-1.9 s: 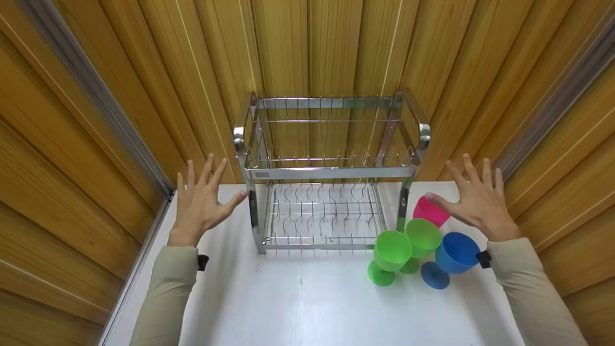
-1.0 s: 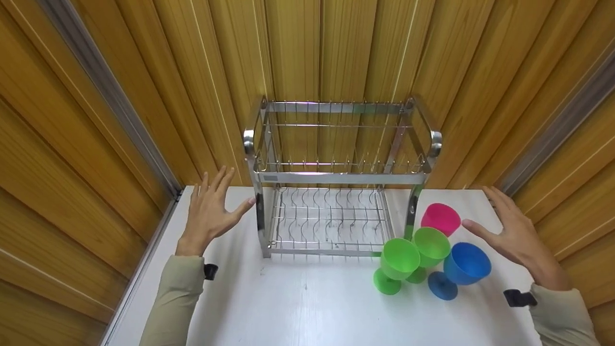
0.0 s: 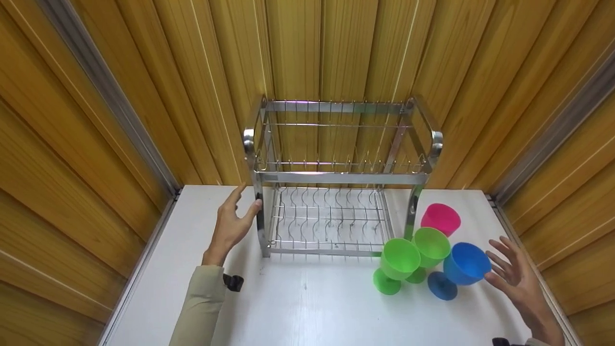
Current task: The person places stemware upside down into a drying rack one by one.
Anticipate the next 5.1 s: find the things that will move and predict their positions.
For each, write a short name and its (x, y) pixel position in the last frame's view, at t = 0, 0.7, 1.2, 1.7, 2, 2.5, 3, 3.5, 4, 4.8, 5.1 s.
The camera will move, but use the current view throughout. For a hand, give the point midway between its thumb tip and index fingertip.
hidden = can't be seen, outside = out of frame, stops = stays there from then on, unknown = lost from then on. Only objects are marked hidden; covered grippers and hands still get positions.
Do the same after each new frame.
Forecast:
blue plastic goblet: (460, 270) (460, 270) (460, 269) (465, 269) (474, 268) (479, 260) (477, 244) (463, 237) (439, 232) (414, 226) (404, 221)
left hand: (258, 195) (266, 200) (266, 201) (266, 201) (266, 201) (266, 201) (266, 202) (261, 199) (272, 200) (309, 213) (320, 217)
right hand: (497, 255) (476, 274) (469, 271) (474, 270) (483, 269) (488, 261) (484, 247) (471, 240) (448, 237) (416, 232) (402, 230)

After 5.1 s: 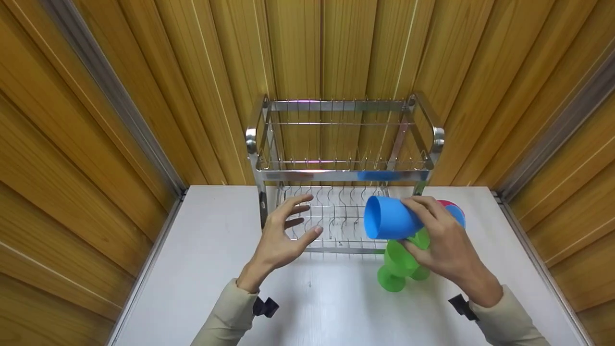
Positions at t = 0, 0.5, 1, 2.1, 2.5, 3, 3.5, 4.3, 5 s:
blue plastic goblet: (406, 218) (394, 218) (382, 220) (371, 218) (368, 215) (367, 215) (374, 219) (385, 222) (389, 219)
left hand: (323, 216) (342, 218) (353, 221) (352, 219) (345, 217) (343, 217) (348, 221) (360, 225) (362, 224)
right hand: (405, 227) (391, 227) (380, 229) (378, 232) (382, 242) (382, 246) (393, 229) (398, 222) (405, 217)

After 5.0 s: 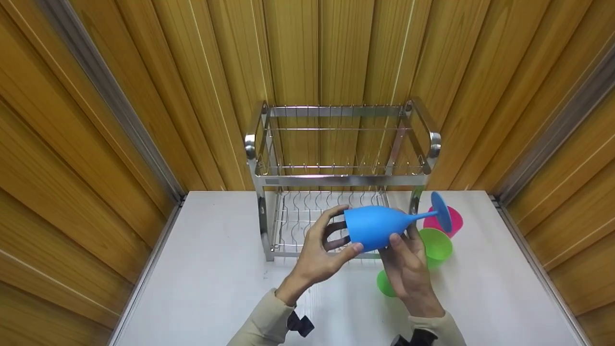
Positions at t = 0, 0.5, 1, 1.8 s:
blue plastic goblet: (387, 224) (383, 221) (385, 212) (400, 163)
left hand: (361, 228) (351, 230) (318, 227) (270, 211)
right hand: (403, 222) (397, 218) (396, 208) (407, 163)

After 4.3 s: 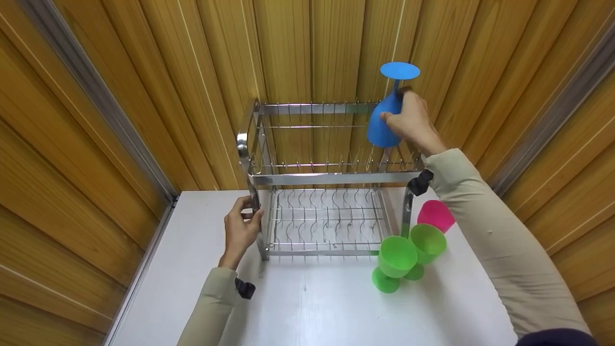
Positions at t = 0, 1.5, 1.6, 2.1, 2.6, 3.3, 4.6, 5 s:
right hand: (395, 105) (444, 138) (449, 144) (461, 180) (463, 207) (460, 242) (432, 253) (434, 254)

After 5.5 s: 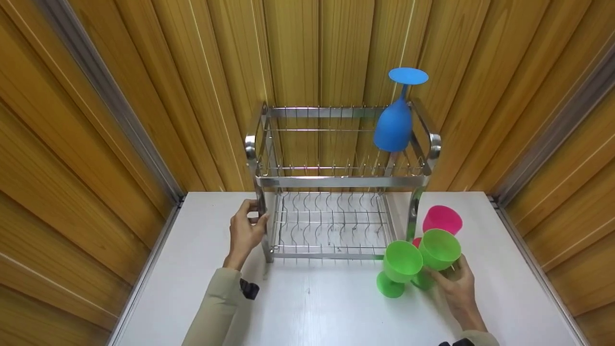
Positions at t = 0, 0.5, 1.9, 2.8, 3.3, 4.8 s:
green plastic goblet: (435, 256) (442, 256) (435, 247) (407, 241) (398, 237) (376, 237)
left hand: (271, 212) (270, 213) (277, 215) (319, 226) (333, 229) (356, 236)
right hand: (441, 260) (449, 260) (443, 249) (413, 244) (396, 241) (372, 245)

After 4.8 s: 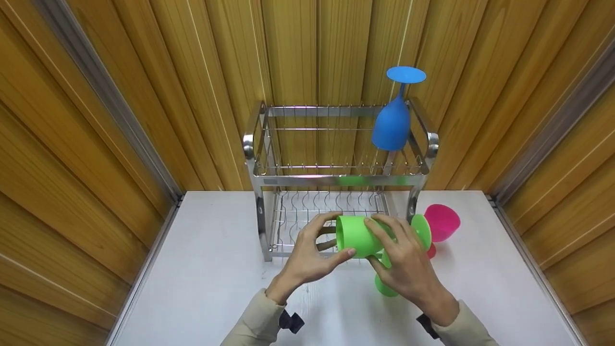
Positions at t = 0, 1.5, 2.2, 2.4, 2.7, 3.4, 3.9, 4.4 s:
green plastic goblet: (374, 235) (358, 225) (379, 236) (383, 234) (385, 234) (387, 234) (389, 230) (388, 217)
left hand: (354, 234) (333, 229) (353, 239) (357, 238) (359, 239) (354, 239) (322, 239) (291, 233)
right hand: (370, 244) (379, 256) (388, 240) (390, 237) (393, 235) (393, 234) (395, 230) (396, 217)

